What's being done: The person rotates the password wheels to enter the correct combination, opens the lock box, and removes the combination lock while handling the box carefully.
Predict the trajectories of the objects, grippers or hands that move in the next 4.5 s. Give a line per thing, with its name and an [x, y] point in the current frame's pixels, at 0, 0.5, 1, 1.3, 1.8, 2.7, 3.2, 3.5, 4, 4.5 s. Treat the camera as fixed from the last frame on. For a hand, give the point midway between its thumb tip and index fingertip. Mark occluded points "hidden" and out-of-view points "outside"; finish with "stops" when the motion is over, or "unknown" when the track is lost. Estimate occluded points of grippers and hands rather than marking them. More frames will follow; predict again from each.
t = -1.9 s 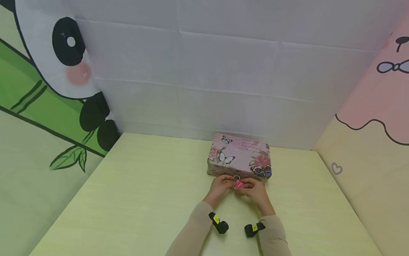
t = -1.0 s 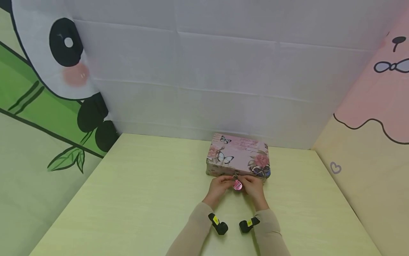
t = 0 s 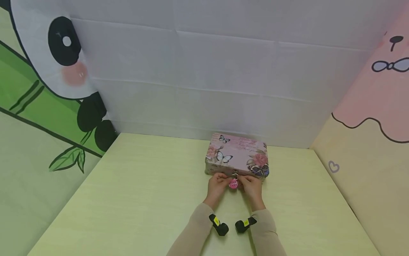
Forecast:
pink combination padlock: [234, 183] [232, 184] [231, 183] [231, 183] [232, 182] [233, 183] [234, 187] [235, 189] [236, 193] [237, 196]
left hand: [224, 178] [222, 177] [222, 176] [222, 175] [223, 174] [225, 176] [227, 179] [229, 181] [230, 184] [231, 188]
right hand: [233, 178] [232, 179] [233, 180] [233, 180] [231, 180] [233, 179] [233, 181] [234, 182] [235, 185] [235, 189]

